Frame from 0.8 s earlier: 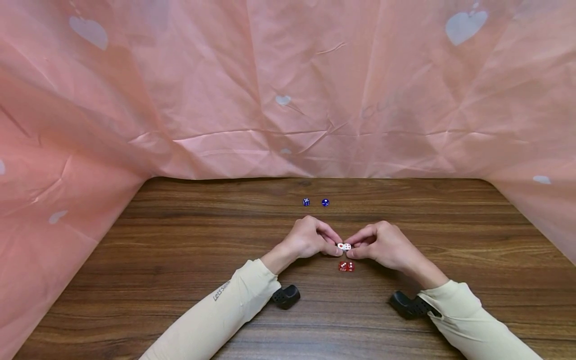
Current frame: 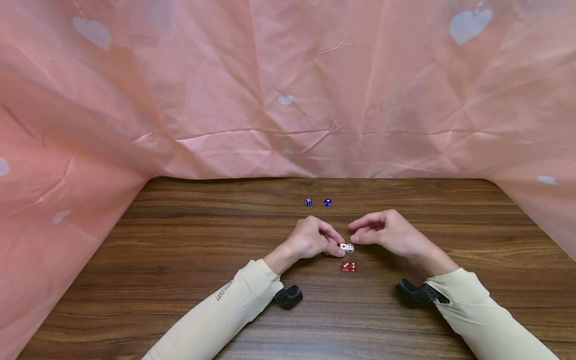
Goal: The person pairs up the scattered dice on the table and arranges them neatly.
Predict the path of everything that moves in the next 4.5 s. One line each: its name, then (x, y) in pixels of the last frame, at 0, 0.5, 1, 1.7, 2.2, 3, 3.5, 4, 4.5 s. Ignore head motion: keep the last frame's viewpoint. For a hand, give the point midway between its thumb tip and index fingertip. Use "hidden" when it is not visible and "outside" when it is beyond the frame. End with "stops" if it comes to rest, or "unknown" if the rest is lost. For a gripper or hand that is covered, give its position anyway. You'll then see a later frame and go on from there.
blue die: (328, 202) (328, 202) (328, 202) (328, 202) (327, 204) (341, 207) (347, 225) (350, 232) (349, 233)
right hand: (356, 233) (346, 206) (336, 203) (332, 203) (331, 205) (345, 209) (351, 227) (354, 234) (353, 235)

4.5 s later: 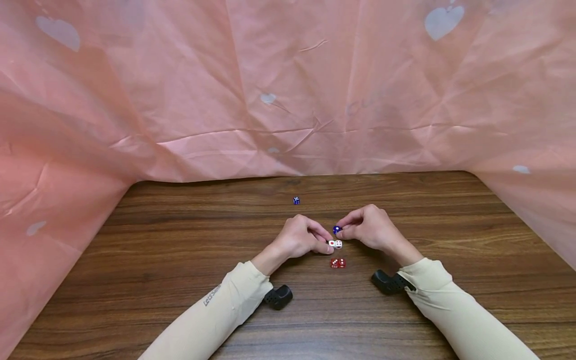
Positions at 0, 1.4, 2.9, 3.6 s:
left hand: (338, 246) (323, 218) (301, 199) unknown

